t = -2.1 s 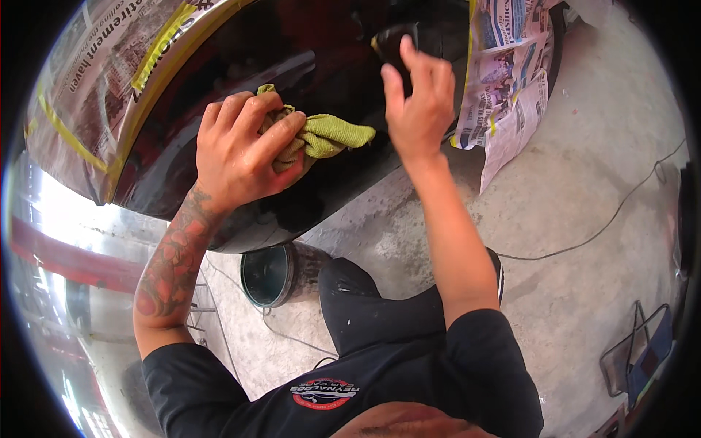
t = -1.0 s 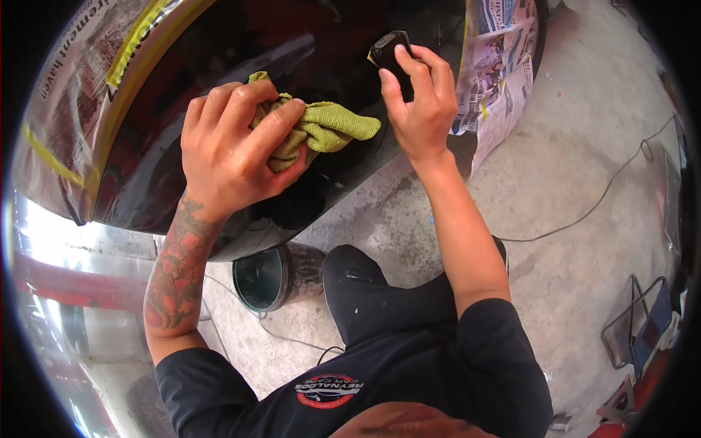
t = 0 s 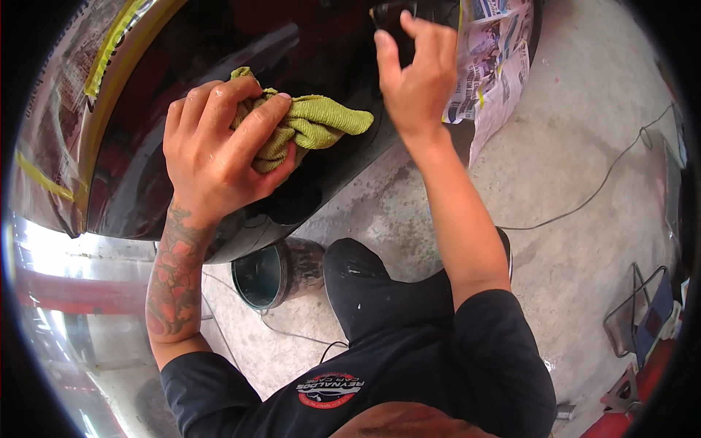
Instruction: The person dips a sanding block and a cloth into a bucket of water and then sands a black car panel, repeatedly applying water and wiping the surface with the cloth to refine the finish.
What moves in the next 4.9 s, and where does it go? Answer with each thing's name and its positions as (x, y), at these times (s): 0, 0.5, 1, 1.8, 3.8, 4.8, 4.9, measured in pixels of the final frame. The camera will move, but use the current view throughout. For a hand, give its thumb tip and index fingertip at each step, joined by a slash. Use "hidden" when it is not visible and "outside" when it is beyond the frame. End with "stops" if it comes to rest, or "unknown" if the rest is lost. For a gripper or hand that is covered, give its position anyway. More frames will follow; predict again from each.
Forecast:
right hand: (379, 32)/(401, 14) (384, 28)/(397, 6) (391, 36)/(395, 9) (381, 21)/(406, 5) (384, 16)/outside (391, 17)/outside (391, 22)/outside

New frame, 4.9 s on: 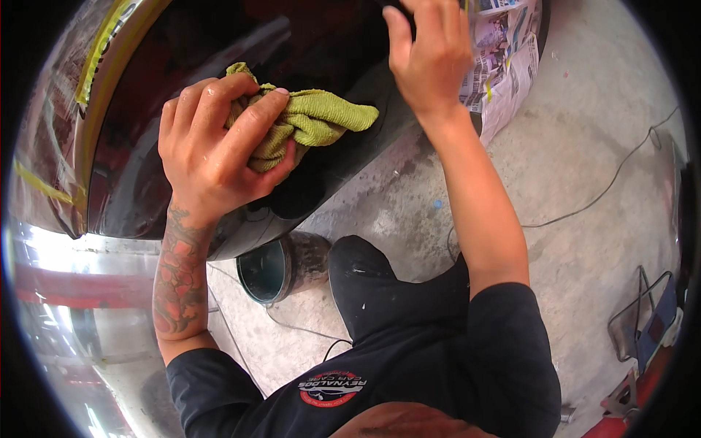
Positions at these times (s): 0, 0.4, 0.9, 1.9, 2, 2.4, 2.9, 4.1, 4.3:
green cloth: (298, 116) (298, 115) (297, 114) (297, 115) (297, 115) (299, 110) (375, 11) (414, 227) (414, 229)
black sanding block: (401, 11) (386, 25) (392, 8) (408, 11) (404, 19) (388, 24) (436, 222) (441, 205) (442, 207)
right hand: (395, 12)/outside (399, 33)/(401, 9) (403, 14)/outside outside (386, 3)/outside (383, 45)/(402, 22) (443, 200)/(446, 192) (436, 214)/(446, 190) (435, 215)/(446, 190)

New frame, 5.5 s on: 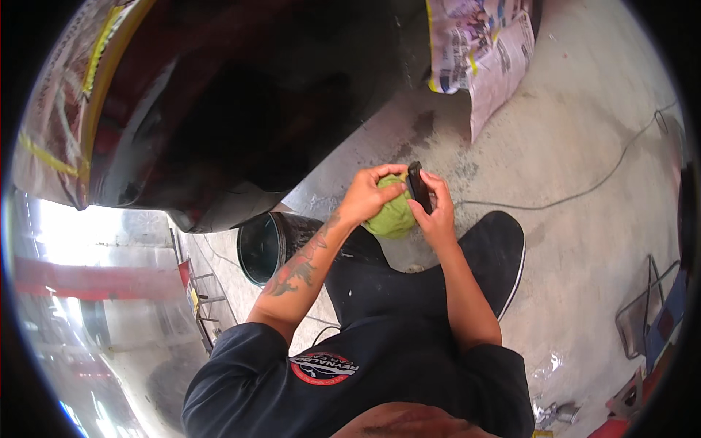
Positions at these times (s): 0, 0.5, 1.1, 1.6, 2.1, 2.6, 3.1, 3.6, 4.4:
green cloth: (391, 209) (352, 162) (280, 84) (263, 110) (208, 144) (207, 146) stops
black sanding block: (418, 187) (426, 196) (424, 193) (410, 119) outside outside (334, 1) outside outside
left hand: (403, 184)/(407, 169) (364, 106)/(364, 64) (322, 78)/outside (266, 78)/(271, 22) (194, 144)/(190, 130) (193, 150)/(189, 135) (190, 151)/(188, 136) stops
right hand: (408, 198)/(420, 171) (420, 188)/(427, 171) (417, 191)/(428, 173) (400, 123)/(416, 98) (348, 5)/outside outside (351, 8)/outside outside (351, 2)/outside

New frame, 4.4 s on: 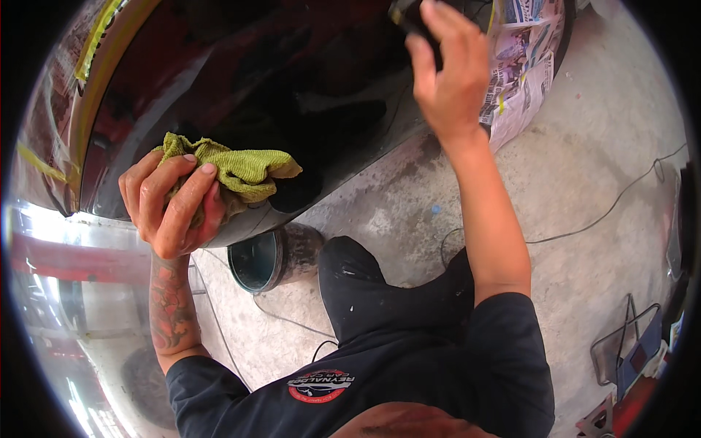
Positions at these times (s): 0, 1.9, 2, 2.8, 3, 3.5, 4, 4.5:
black sanding block: (413, 19) (419, 26) (429, 22) (402, 18) (407, 15) (406, 26) (433, 20) (407, 28)
right hand: (424, 30)/outside (408, 26)/(439, 5) (409, 3)/outside (416, 37)/(421, 2) (421, 30)/outside (423, 35)/(426, 2) (429, 20)/outside (425, 36)/(430, 2)

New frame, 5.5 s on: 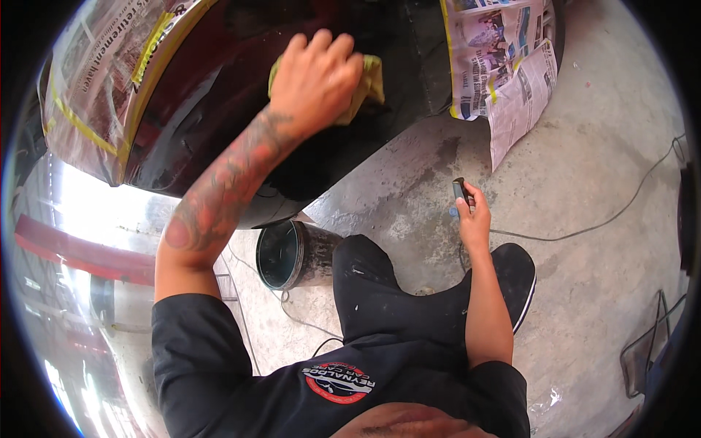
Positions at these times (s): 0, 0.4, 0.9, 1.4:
green cloth: (342, 91) (329, 120) (322, 102) (307, 127)
left hand: (349, 69)/(345, 67) (339, 87)/(344, 64) (343, 65)/(336, 5) (328, 91)/(347, 23)

